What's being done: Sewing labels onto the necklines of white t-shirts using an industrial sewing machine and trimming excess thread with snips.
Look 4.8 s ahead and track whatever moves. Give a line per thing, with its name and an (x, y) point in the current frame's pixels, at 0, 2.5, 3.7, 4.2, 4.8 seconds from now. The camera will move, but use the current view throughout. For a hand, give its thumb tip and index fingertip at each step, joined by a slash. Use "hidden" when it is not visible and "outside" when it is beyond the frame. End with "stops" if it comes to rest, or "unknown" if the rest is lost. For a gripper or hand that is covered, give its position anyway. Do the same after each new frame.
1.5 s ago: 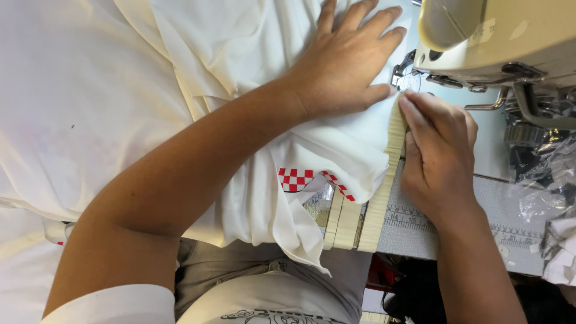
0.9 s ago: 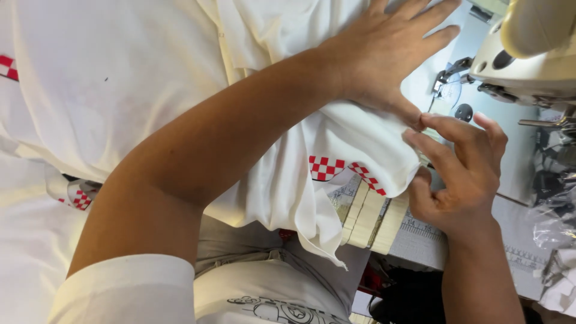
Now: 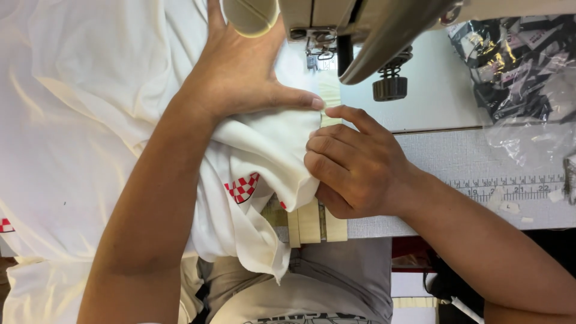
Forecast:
white t-shirt with red checkered print: (144, 126) (123, 118) (123, 139) stops
small black label: hidden hidden outside (401, 130) (334, 102)
left hand: (327, 105)/(287, 39) (319, 81)/(258, 64) (288, 74)/(284, 86) (322, 118)/(316, 108) (327, 122)/(326, 109)

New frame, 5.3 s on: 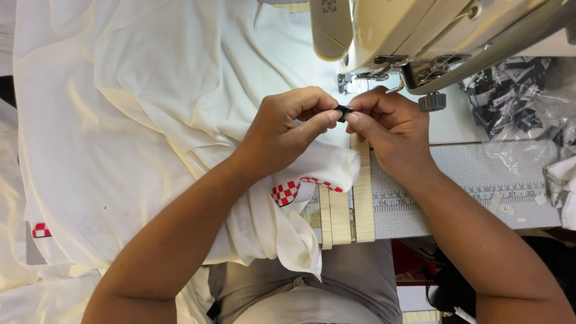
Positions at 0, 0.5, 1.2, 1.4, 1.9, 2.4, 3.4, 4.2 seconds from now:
small black label: (343, 113) (343, 114) (343, 116) (342, 117) (341, 124) (341, 124) (337, 121) (332, 105)
left hand: (334, 110)/(339, 117) (335, 112)/(340, 108) (332, 111)/(338, 112) (332, 111)/(337, 115) (334, 116)/(338, 119) (331, 122)/(331, 120) (329, 119)/(334, 115) (321, 98)/(317, 99)
right hand: (350, 115)/(347, 110) (350, 114)/(350, 111) (355, 114)/(349, 114) (355, 115)/(349, 114) (343, 127)/(344, 128) (341, 127)/(342, 118) (339, 127)/(339, 127) (354, 139)/(341, 126)

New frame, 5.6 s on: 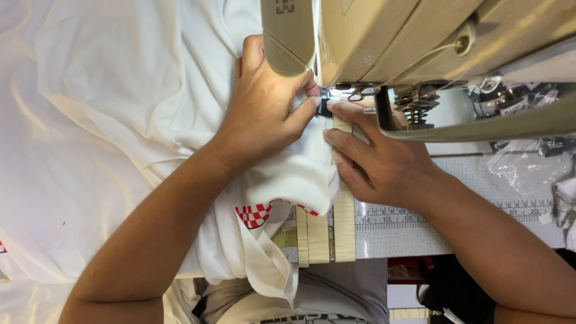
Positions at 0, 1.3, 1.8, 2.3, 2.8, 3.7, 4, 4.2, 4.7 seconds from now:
white t-shirt with red checkered print: (148, 135) (160, 132) (133, 136) (126, 146) (142, 133) outside outside outside outside
small black label: (324, 107) hidden hidden outside outside hidden hidden hidden hidden
dark metal thread snips: hidden hidden (375, 143) (371, 130) hidden hidden outside (149, 294) (192, 192)
left hand: (315, 97)/(305, 96) (303, 100)/(309, 99) (308, 93)/(327, 68) outside (103, 258)/(98, 231) (90, 173)/(99, 170) (206, 266)/(215, 263) outside (201, 277)/(199, 281)
right hand: (340, 151)/(327, 134) (338, 150)/(329, 128) (355, 128)/(353, 107) (360, 118)/(357, 102) (295, 245)/(278, 204) outside (28, 305)/(31, 320) (162, 263)/(163, 258) (188, 174)/(187, 181)

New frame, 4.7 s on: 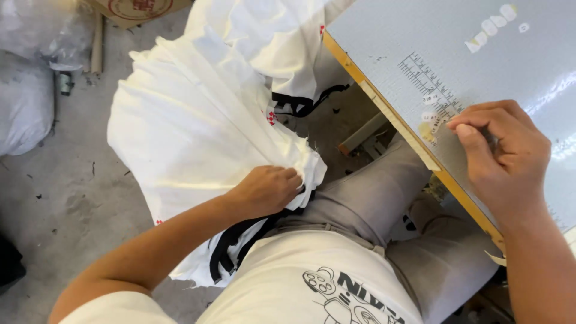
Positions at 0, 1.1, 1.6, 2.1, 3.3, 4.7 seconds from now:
white t-shirt with red checkered print: (207, 148) (282, 146) stops
white t-shirt with red checkered print: (265, 40) (541, 120) hidden hidden outside outside
right hand: (465, 124)/(453, 127) (517, 83)/(570, 21) unknown

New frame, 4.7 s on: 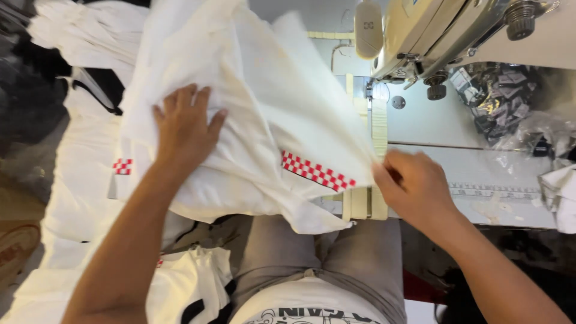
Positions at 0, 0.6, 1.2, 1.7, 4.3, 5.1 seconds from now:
white t-shirt with red checkered print: (229, 117) (215, 135) (211, 148) (236, 138) (230, 138) (238, 127)
left hand: (223, 115)/(207, 92) (338, 81)/(336, 81) (354, 147)/(344, 86) (356, 151)/(352, 75) (352, 128)/(315, 110) (325, 157)/(324, 133)
right hand: (373, 167)/(390, 182) (352, 174)/(349, 175) (366, 192)/(359, 190) (367, 190)/(357, 192) outside/(568, 180) (558, 162)/(557, 171)

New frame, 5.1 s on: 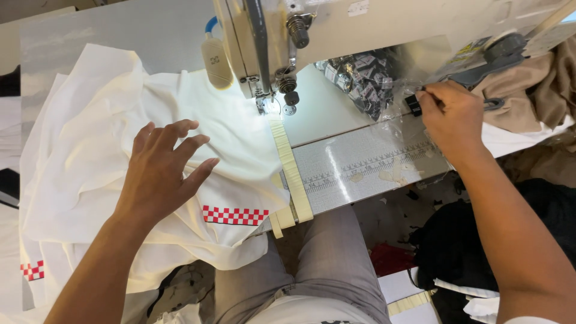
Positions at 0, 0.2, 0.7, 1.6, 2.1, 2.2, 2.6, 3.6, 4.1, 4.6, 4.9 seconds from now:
small black label: (414, 104) (368, 112) (257, 114) (251, 116) (250, 116) (250, 117) (254, 120) (235, 112) (250, 126) (250, 122) (247, 121)
left hand: (213, 161)/(205, 140) (233, 149)/(236, 137) (242, 113)/(253, 111) (241, 109)/(245, 109) (240, 110)/(244, 109) (239, 109)/(244, 110) (241, 116)/(241, 117) (220, 105)/(222, 113) (244, 120)/(240, 125) stops
right hand: (422, 93)/(424, 101) (377, 116)/(376, 126) (268, 113)/(264, 116) (257, 117)/(256, 119) (256, 115)/(255, 119) (257, 115)/(255, 120) (260, 118)/(261, 121) (279, 116)/(273, 112) (266, 130)/(258, 116) (269, 138)/(257, 124) (271, 141)/(260, 129)

